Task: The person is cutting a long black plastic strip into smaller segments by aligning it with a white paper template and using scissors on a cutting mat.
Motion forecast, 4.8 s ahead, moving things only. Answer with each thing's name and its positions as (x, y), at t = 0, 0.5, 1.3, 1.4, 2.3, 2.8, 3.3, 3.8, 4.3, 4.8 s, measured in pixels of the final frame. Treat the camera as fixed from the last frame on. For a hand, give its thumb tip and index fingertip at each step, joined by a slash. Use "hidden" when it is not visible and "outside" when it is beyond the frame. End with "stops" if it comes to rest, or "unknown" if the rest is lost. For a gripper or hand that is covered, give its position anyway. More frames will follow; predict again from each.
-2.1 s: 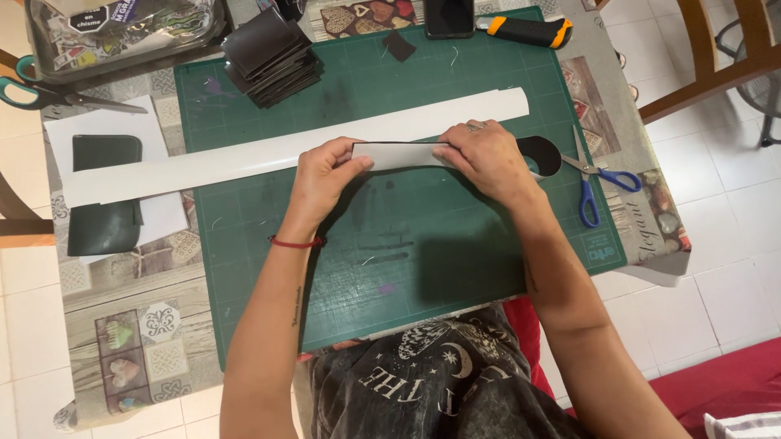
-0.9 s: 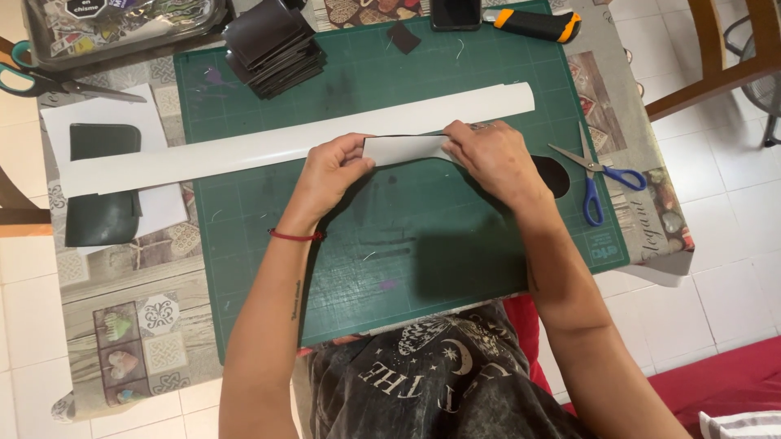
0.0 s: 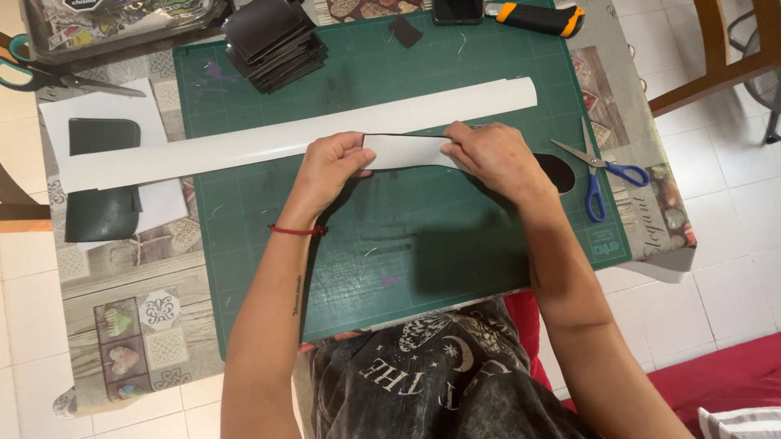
left hand: (364, 156)/(372, 145) (367, 156)/(373, 147) (356, 149)/(360, 147) (356, 148)/(360, 147) (359, 149)/(362, 148) (358, 150)/(364, 146) (337, 139)/(337, 136) (325, 138)/(328, 142) (326, 140)/(326, 143) (324, 135)/(323, 138)
right hand: (448, 145)/(457, 148) (446, 145)/(459, 147) (462, 150)/(470, 134) (474, 154)/(482, 130) (482, 146)/(501, 135) (481, 145)/(501, 136) (517, 150)/(530, 136) (527, 152)/(532, 140) (530, 151)/(537, 145) (540, 152)/(546, 149)

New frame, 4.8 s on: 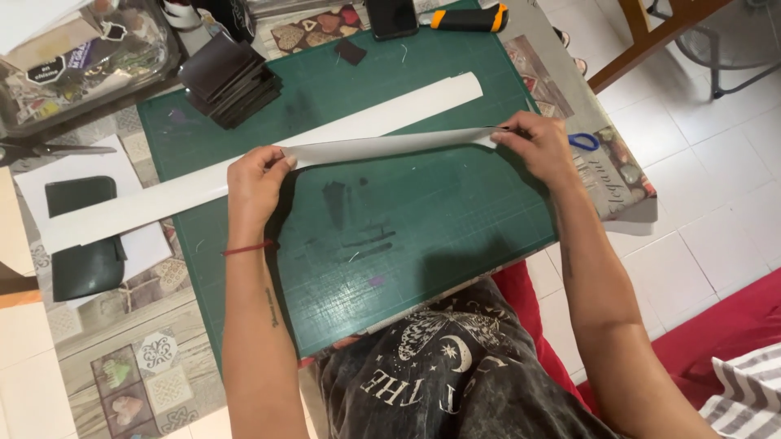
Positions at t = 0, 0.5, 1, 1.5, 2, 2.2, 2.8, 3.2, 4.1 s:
black plastic strip with white backing: (393, 144) (400, 215) (393, 228) (388, 163) (394, 152) (394, 155) (391, 162) (391, 160) (398, 157)
left hand: (290, 158)/(289, 161) (283, 155)/(283, 150) (325, 163)/(324, 157) (332, 153)/(334, 145) (354, 163)/(361, 155) (359, 163)/(364, 156) (360, 191)/(364, 165) (366, 174)/(366, 168) (353, 170)/(359, 165)
right hand: (491, 136)/(496, 133) (533, 244)/(507, 244) (430, 276)/(430, 276) (418, 168)/(434, 159) (418, 154)/(429, 147) (420, 152)/(429, 148) (414, 153)/(421, 149) (417, 155)/(425, 151) (429, 161)/(430, 141)

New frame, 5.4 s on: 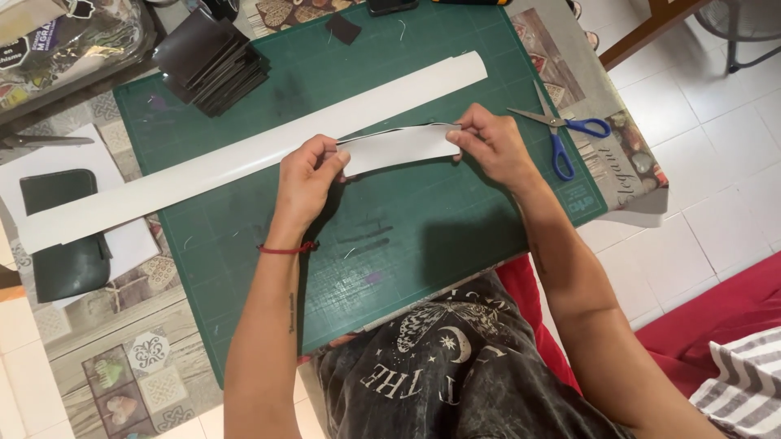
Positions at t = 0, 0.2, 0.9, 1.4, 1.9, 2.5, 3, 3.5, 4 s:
black plastic strip with white backing: (398, 148) (400, 149) (401, 152) (401, 140) (398, 158) (411, 168) (408, 149) (411, 148) (415, 188)
left hand: (342, 154)/(347, 156) (344, 156)/(348, 156) (349, 161)/(362, 153) (341, 152)/(351, 151) (342, 185)/(357, 132) (388, 182)/(388, 178) (353, 173)/(358, 166) (349, 160)/(355, 155) (353, 171)/(358, 168)
right hand: (449, 136)/(452, 136) (451, 138)/(456, 141) (427, 158)/(425, 128) (455, 128)/(449, 133) (455, 134)/(449, 129) (437, 156)/(429, 149) (470, 129)/(462, 127) (472, 126)/(467, 135) (481, 181)/(461, 163)

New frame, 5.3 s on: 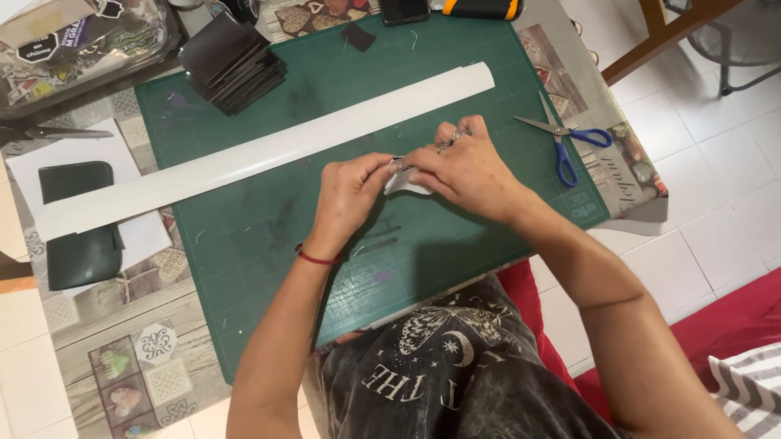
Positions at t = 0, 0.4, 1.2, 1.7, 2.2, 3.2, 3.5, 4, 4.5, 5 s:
black plastic strip with white backing: (406, 178) (412, 172) (403, 168) (412, 166) (399, 162) (409, 169) stops
left hand: (392, 166)/(399, 162) (396, 168)/(403, 164) (395, 176)/(395, 170) (391, 172)/(392, 166) (367, 165)/(372, 159) (379, 171)/(385, 167) stops
right hand: (409, 179)/(415, 167) (411, 172)/(417, 155) (407, 170)/(409, 155) (424, 171)/(427, 161) (431, 158)/(429, 178) (427, 158)/(445, 178) (430, 154)/(446, 173) (423, 150)/(441, 169) (427, 153)/(445, 173) (428, 149)/(446, 174)

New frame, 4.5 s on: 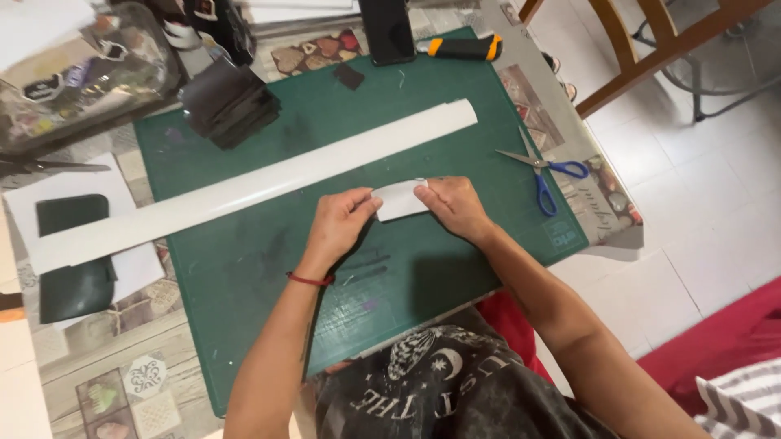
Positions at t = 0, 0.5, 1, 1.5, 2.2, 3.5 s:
left hand: (375, 203)/(379, 202) (376, 203)/(379, 200) (374, 200)/(378, 195) (402, 224)/(393, 174) (406, 211)/(382, 170) (310, 215)/(274, 167)
right hand: (417, 187)/(434, 205) (418, 184)/(435, 206) (419, 180)/(430, 203) (425, 171)/(429, 207) (466, 154)/(466, 141) (489, 179)/(488, 182)

